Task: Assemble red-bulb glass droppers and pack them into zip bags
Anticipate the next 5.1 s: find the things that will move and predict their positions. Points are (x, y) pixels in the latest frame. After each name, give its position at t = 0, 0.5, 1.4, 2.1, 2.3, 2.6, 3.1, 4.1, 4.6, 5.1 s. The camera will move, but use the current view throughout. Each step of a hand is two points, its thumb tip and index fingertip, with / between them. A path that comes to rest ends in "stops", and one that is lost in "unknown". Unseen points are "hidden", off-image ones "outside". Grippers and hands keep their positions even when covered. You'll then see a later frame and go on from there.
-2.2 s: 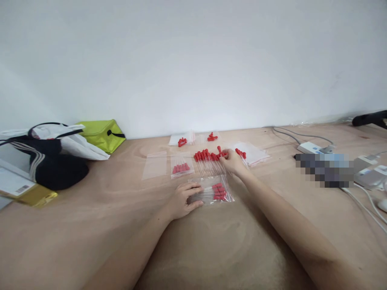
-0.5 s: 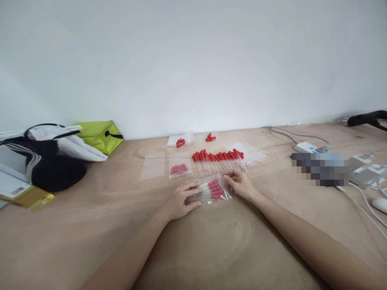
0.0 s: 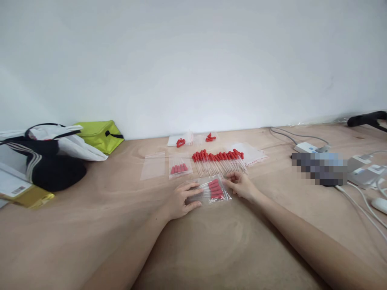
clear zip bag: (208, 191) (208, 190) (183, 171) (181, 163) stops
clear zip bag: (153, 166) (153, 166) (153, 166) (153, 165) (153, 166) (152, 162) (208, 198) (208, 196) (211, 196) (211, 196)
left hand: (200, 204)/(204, 191) (198, 198)/(199, 183) (189, 173)/(181, 170) (170, 162)/(166, 159) (162, 168)/(154, 165) (154, 170)/(156, 165) (203, 216)/(208, 196) (201, 211)/(208, 193) (197, 205)/(202, 193) (197, 207)/(202, 193)
right hand: (220, 182)/(225, 181) (220, 182)/(218, 183) (218, 192)/(220, 191) (218, 192)/(220, 192) (218, 192)/(220, 192) (218, 190)/(220, 191) (227, 189)/(225, 193) (228, 224)/(214, 207) (231, 195)/(230, 196) (219, 163)/(219, 159)

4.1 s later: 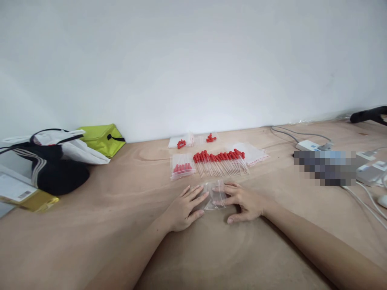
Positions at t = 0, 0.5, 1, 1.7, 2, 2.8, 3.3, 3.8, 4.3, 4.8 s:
red-bulb glass dropper: hidden hidden hidden (230, 163) (241, 171) (217, 193) (212, 197) stops
red-bulb glass dropper: hidden hidden hidden hidden hidden hidden hidden (228, 158) (242, 174) (243, 174)
right hand: (231, 225)/(216, 207) (233, 195)/(232, 197) (221, 164)/(220, 159) (224, 162)/(224, 158) (238, 170)/(243, 156) (228, 191)/(229, 189) (226, 169)/(224, 168) (223, 160)/(225, 152) (241, 170)/(248, 162) (244, 170)/(249, 166)

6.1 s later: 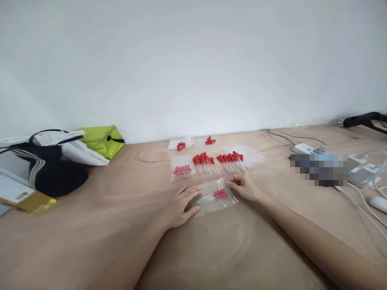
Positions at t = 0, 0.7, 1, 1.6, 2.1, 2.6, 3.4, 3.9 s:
red-bulb glass dropper: hidden (218, 160) (240, 172) (231, 179) (215, 191) stops
red-bulb glass dropper: hidden hidden hidden hidden hidden hidden (217, 161) (241, 172)
right hand: (226, 182)/(226, 187) (218, 163)/(216, 158) (239, 168)/(246, 154) (234, 173)/(236, 172) (222, 186)/(223, 185) (224, 177)/(227, 180) (216, 161)/(216, 154) (240, 167)/(247, 159)

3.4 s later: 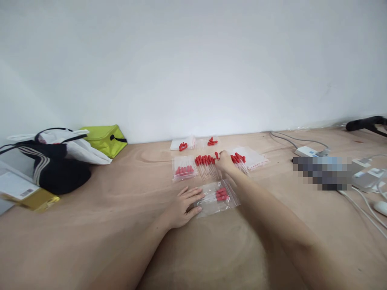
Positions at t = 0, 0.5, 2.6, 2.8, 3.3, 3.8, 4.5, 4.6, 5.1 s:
red-bulb glass dropper: (219, 162) (244, 173) (214, 191) (214, 191) (214, 191) hidden hidden hidden hidden
red-bulb glass dropper: hidden hidden (229, 160) (243, 170) (233, 178) (222, 186) (213, 189) stops
right hand: (219, 161)/(218, 155) (243, 168)/(249, 161) (226, 164)/(226, 152) (240, 167)/(249, 155) (235, 173)/(240, 173) (225, 183)/(226, 182) (222, 186)/(224, 186) (222, 186)/(224, 188) (224, 188)/(227, 182)

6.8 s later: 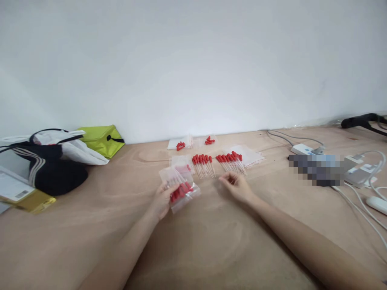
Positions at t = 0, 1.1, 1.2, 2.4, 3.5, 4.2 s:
clear zip bag: (180, 187) (159, 173) stops
clear zip bag: (249, 155) (217, 176) (213, 188) (203, 194) stops
red-bulb glass dropper: hidden hidden hidden (219, 163) (221, 187) (215, 193)
left hand: (180, 184)/(178, 179) (157, 173)/(153, 168) (165, 178)/(162, 171) (201, 208)/(205, 197) (201, 207)/(205, 193) (201, 206)/(205, 194)
right hand: (222, 178)/(224, 181) (229, 166)/(230, 166) (223, 171)/(225, 170) (219, 166)/(221, 152) (224, 186)/(229, 182) (222, 196)/(223, 192)

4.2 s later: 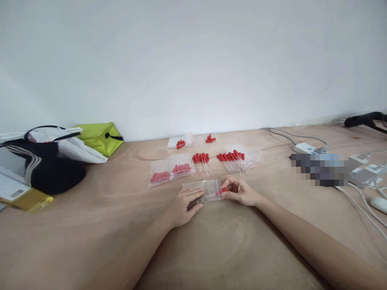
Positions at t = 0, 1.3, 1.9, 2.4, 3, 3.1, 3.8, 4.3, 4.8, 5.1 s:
clear zip bag: (202, 193) (210, 192) (209, 193) (210, 193) stops
red-bulb glass dropper: hidden hidden (211, 161) (240, 173) (219, 190) (217, 191) (210, 194) stops
red-bulb glass dropper: hidden hidden hidden hidden hidden hidden hidden (211, 161) (215, 164) (238, 167)
right hand: (223, 196)/(225, 192) (224, 178)/(226, 183) (210, 162)/(211, 156) (237, 171)/(245, 160) (223, 187)/(225, 183) (221, 189)/(225, 186) (217, 167)/(216, 164) (209, 162)/(211, 160) (215, 164)/(215, 161) (235, 165)/(243, 151)

